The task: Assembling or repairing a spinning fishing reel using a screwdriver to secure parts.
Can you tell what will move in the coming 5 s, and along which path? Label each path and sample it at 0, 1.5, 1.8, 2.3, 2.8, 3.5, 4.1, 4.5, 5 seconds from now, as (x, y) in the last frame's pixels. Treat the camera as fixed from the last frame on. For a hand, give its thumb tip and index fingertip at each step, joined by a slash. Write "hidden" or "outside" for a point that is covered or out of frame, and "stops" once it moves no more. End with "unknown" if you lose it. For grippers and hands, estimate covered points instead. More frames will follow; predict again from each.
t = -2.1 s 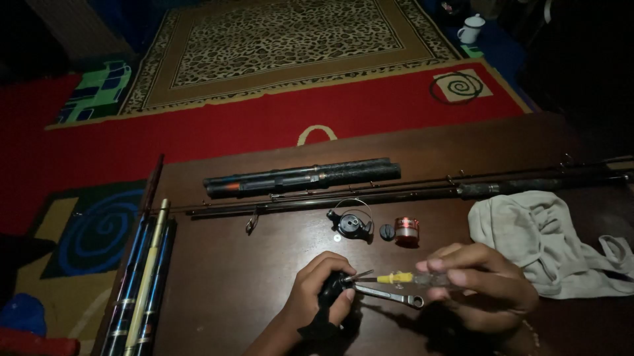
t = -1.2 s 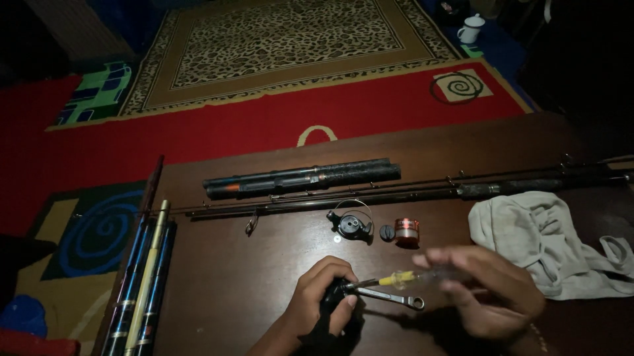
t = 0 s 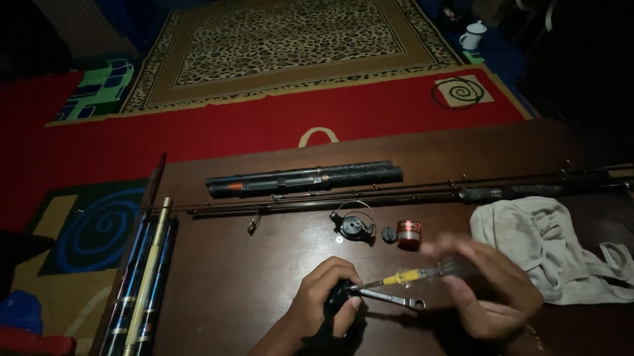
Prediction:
yellow and clear screwdriver: (414, 275) (430, 277) (428, 244) (367, 273) (357, 283) stops
black fishing reel body with crank: (337, 306) (338, 309) (317, 291) (302, 277) (308, 274) (317, 276) (318, 278) (318, 279) (330, 285)
black reel rotor with wire bail: (353, 227) (353, 227) (353, 227) (353, 227) (351, 227) (357, 231) (359, 241) (365, 243) (380, 250)
left hand: (355, 301)/(358, 288) (357, 306)/(359, 293) (337, 285)/(337, 270) (315, 278)/(321, 253) (321, 278)/(327, 250) (327, 278)/(334, 254) (329, 280)/(335, 255) (328, 283)/(336, 257) (340, 291)/(349, 269)
right hand: (445, 282)/(463, 249) (431, 277)/(452, 261) (430, 239)/(440, 225) (403, 277)/(392, 261) (375, 237)/(371, 226) (354, 242)/(347, 216) (358, 250)/(351, 228) (364, 255)/(357, 231) (386, 269)/(390, 244)

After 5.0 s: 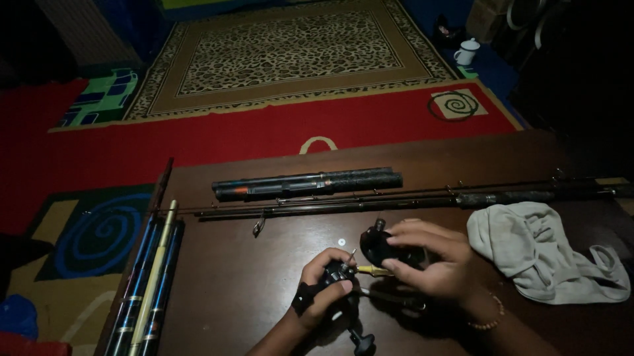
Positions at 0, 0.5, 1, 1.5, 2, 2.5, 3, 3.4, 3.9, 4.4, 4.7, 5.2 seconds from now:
black fishing reel body with crank: (334, 283) (343, 290) (342, 296) (345, 299) (344, 300) (345, 299) (346, 301) (344, 300) (336, 291) (338, 294) (342, 292) (346, 296)
black reel rotor with wire bail: (383, 247) (370, 276) (366, 281) (366, 283) (366, 289) (367, 284) (366, 284) (362, 283) (343, 267) (344, 270) (347, 271) (355, 279)
left hand: (344, 288)/(352, 267) (353, 302)/(365, 264) (356, 304)/(344, 246) (356, 308)/(344, 246) (355, 314)/(347, 247) (358, 306)/(344, 245) (357, 309)/(342, 245) (364, 308)/(356, 251) (348, 288)/(346, 256) (352, 290)/(345, 256) (354, 287)/(346, 255) (358, 295)/(351, 268)
right hand: (388, 267)/(392, 242) (370, 290)/(373, 262) (370, 298)/(360, 257) (369, 300)/(359, 262) (383, 309)/(354, 273) (365, 302)/(362, 267) (364, 306)/(360, 269) (359, 314)/(354, 261) (406, 255)/(394, 244) (383, 281)/(381, 282) (389, 262)/(380, 252) (386, 267)/(378, 257)

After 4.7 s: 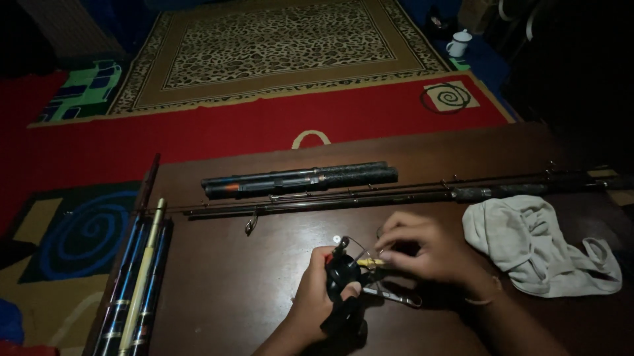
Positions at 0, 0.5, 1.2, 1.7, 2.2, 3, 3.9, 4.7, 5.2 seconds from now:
black fishing reel body with crank: (339, 292) (343, 295) (345, 298) stops
black reel rotor with wire bail: (345, 271) (352, 278) (354, 284) (352, 284) (351, 285) (353, 287) stops
small metal nut: hidden (375, 262) (364, 279) (362, 279) (360, 280) (364, 282) stops
left hand: (351, 286)/(342, 253) (355, 294)/(348, 266) (359, 301)/(351, 269) (359, 300)/(353, 270) (358, 301)/(349, 269) (358, 305)/(352, 274) stops
right hand: (386, 260)/(378, 250) (384, 265)/(376, 256) (370, 286)/(361, 276) (370, 288)/(363, 278) (367, 289)/(363, 278) (370, 290)/(368, 283) (376, 291)/(367, 276) (377, 291)/(373, 282) (376, 292)/(374, 285)

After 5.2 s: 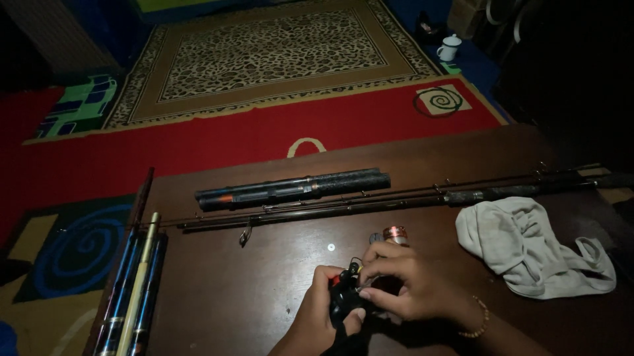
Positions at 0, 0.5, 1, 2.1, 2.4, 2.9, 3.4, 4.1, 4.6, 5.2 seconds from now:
black fishing reel body with crank: (340, 307) (339, 305) (340, 307) (344, 310) (345, 311) (344, 311) (345, 313) (346, 315) (345, 316) (296, 290)
black reel rotor with wire bail: (348, 295) (348, 294) (349, 295) (354, 298) (355, 300) (354, 299) (356, 301) (355, 303) (355, 305) (297, 260)
small metal nut: (359, 290) (358, 289) (359, 290) (364, 293) (364, 294) (364, 295) (365, 297) hidden hidden (298, 254)
left hand: (355, 312)/(347, 280) (355, 312)/(346, 279) (356, 313)/(347, 280) (359, 317)/(353, 282) (361, 319)/(356, 286) (358, 320)/(353, 284) (356, 319)/(355, 286) (354, 321)/(358, 292) (352, 324)/(358, 294) (311, 276)/(286, 249)

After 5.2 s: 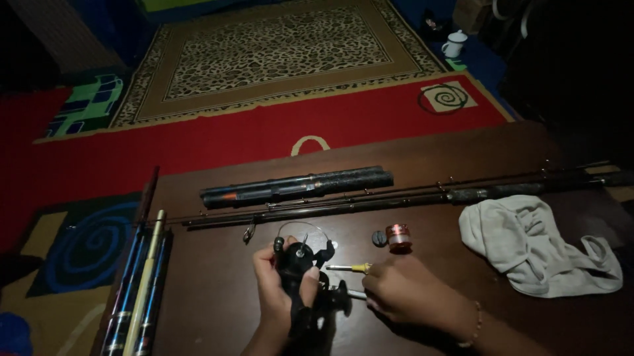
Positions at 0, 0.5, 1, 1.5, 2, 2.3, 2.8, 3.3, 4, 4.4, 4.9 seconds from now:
black fishing reel body with crank: (298, 289) (304, 290) (318, 295) (319, 298) (321, 299) (319, 302) (324, 304) (329, 306) (337, 318) (349, 335) (354, 337)
black reel rotor with wire bail: (299, 259) (309, 266) (326, 275) (327, 280) (332, 281) (332, 285) (339, 295) (342, 290) (356, 305) (367, 322) (373, 327)
silver combination wrench: (363, 296) (381, 271) (375, 277) (367, 294) (372, 294) (374, 290) (384, 287) (432, 261) (384, 296) (386, 292) (389, 286)
small metal nut: (300, 253) (311, 263) (328, 273) (331, 280) (335, 281) (335, 284) hidden hidden hidden hidden hidden
left hand: (312, 274)/(288, 247) (324, 280)/(296, 259) (336, 287)/(307, 265) (341, 293)/(313, 272) (342, 299)/(315, 275) (334, 295)/(314, 279) (337, 317)/(332, 282) (347, 309)/(337, 276) (348, 328)/(357, 301) (368, 347)/(372, 313) (370, 353)/(376, 319)
right hand: (371, 302)/(376, 294) (393, 282)/(389, 276) (388, 304)/(380, 277) (377, 321)/(370, 303) (378, 316)/(375, 304) (382, 306)/(377, 295) (407, 302)/(386, 287) (420, 275)/(412, 257) (391, 289)/(375, 276) (386, 329)/(381, 319) (390, 334)/(382, 324)

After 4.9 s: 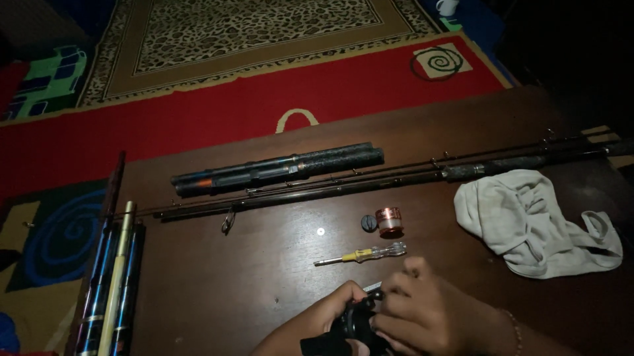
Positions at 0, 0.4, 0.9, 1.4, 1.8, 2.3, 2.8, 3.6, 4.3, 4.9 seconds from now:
left hand: (359, 348)/(365, 312) (351, 340)/(362, 314) (364, 342)/(364, 308) (370, 336)/(357, 300) stops

